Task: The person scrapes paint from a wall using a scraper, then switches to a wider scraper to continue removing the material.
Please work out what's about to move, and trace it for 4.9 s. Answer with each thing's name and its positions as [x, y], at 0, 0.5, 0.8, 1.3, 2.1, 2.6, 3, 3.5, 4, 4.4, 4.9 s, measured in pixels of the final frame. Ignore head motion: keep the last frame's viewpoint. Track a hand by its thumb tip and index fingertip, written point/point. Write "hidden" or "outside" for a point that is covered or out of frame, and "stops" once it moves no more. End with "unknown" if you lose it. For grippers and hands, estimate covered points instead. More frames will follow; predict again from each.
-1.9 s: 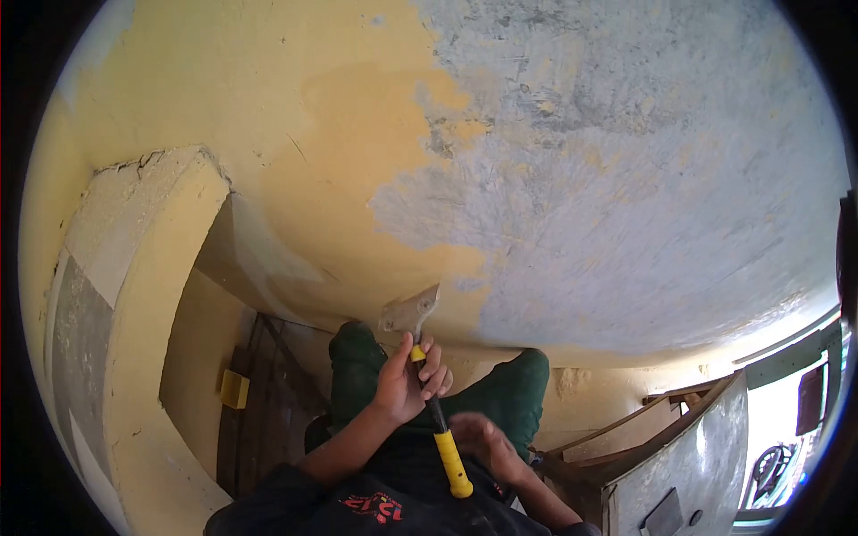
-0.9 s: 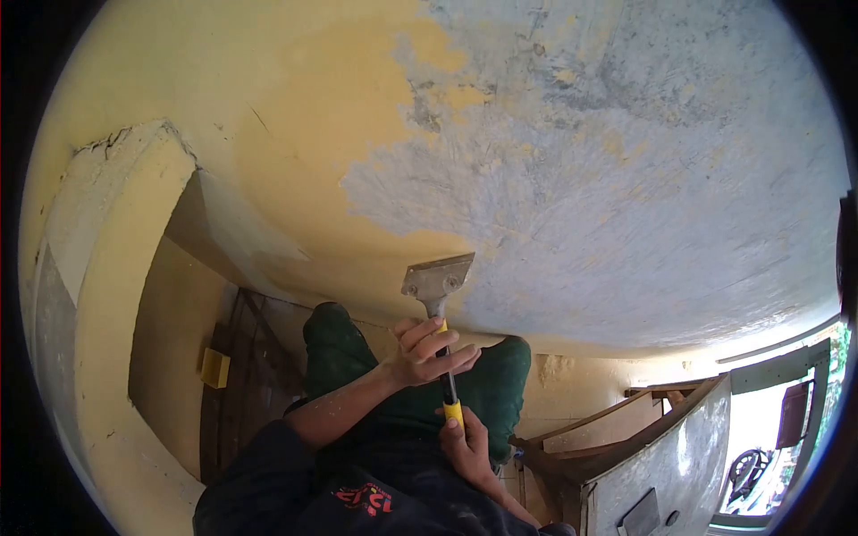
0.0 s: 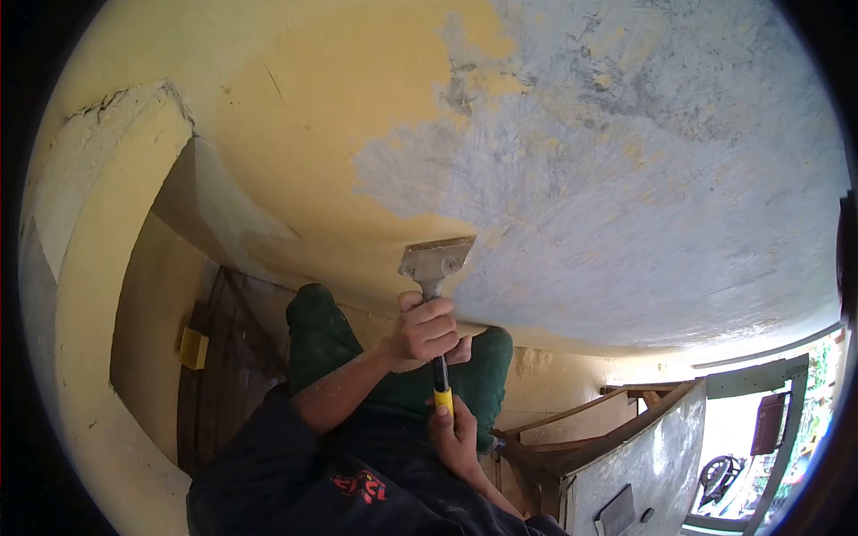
left hand: [467, 338]/[440, 348] [468, 338]/[442, 350] [469, 335]/[444, 347] [472, 329]/[452, 343] [469, 326]/[448, 341] [472, 331]/[457, 344] [474, 327]/[460, 339] [475, 329]/[461, 341] [474, 335]/[463, 345] [467, 328]/[453, 334] [461, 332]/[448, 340]
right hand: [441, 409]/[431, 406] [447, 410]/[431, 410] [446, 407]/[432, 409] [450, 409]/[431, 409] [446, 407]/[431, 408] [451, 404]/[433, 407] [454, 403]/[433, 404] [454, 405]/[435, 406] [457, 404]/[440, 408] [450, 401]/[437, 402] [447, 401]/[431, 403]

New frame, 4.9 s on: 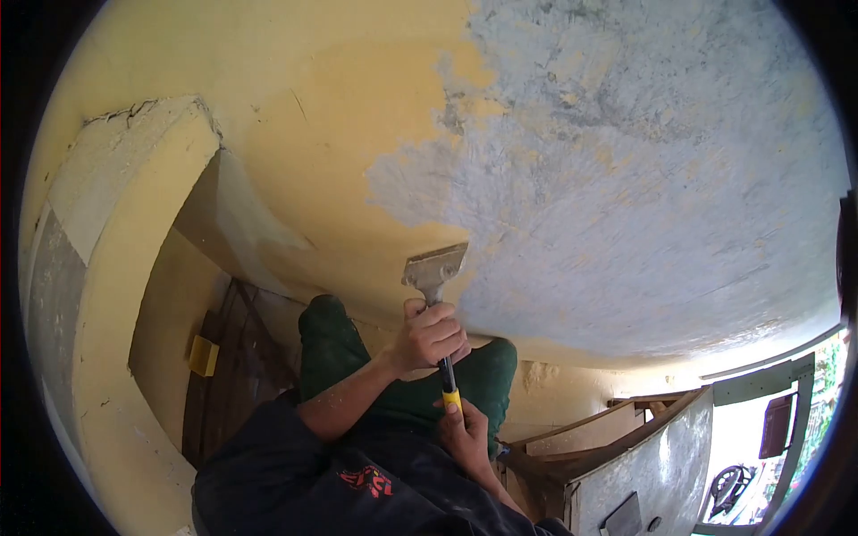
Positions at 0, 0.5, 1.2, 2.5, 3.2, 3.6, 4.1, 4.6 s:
metal scraper with yellow and black handle: [432, 299] [431, 283] [434, 296] [433, 290] [437, 298] [447, 308] [446, 295] [444, 309]
right hand: [450, 401]/[435, 405] [451, 402]/[436, 406] [454, 403]/[437, 406] [458, 391]/[444, 394] [462, 398]/[447, 402] [466, 403]/[450, 411] [466, 394]/[450, 400] [469, 404]/[452, 411]

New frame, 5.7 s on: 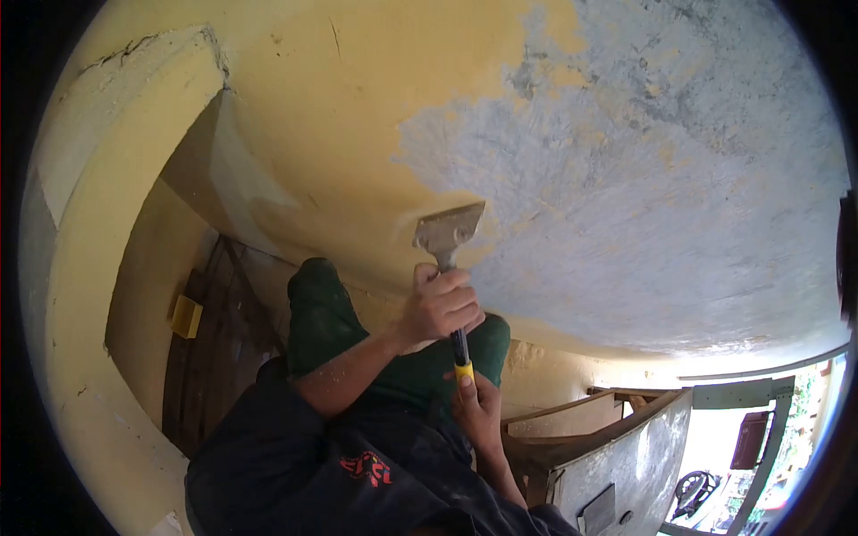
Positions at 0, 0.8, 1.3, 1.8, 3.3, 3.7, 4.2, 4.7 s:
metal scraper with yellow and black handle: [445, 263] [444, 276] [443, 268] [442, 268] [451, 275] [449, 262] [458, 278] [452, 262]

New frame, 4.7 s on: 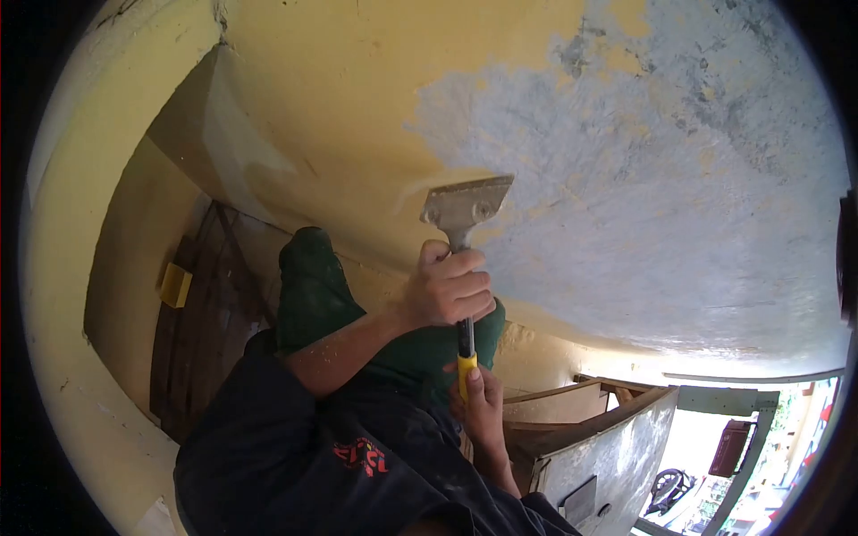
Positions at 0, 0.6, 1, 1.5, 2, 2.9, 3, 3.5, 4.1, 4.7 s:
metal scraper with yellow and black handle: [459, 243] [462, 237] [461, 253] [451, 242] [452, 256] [439, 238] [441, 247] [437, 236] [440, 232] [445, 232]
left hand: [484, 298]/[472, 307] [489, 298]/[474, 305] [482, 302]/[469, 310] [480, 294]/[467, 301] [477, 298]/[461, 307] [470, 287]/[458, 296] [468, 290]/[459, 300] [473, 289]/[458, 299] stops

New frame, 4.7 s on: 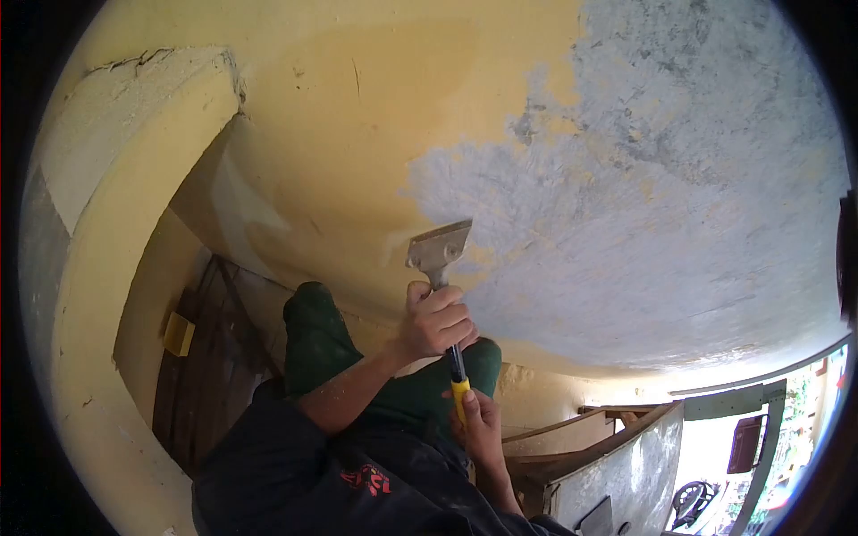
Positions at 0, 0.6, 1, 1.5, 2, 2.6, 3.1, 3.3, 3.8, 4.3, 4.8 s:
metal scraper with yellow and black handle: [437, 280] [439, 282] [435, 298] [436, 283] [434, 295] [429, 291] [430, 284] [428, 281] [432, 287] [433, 292] [432, 284]

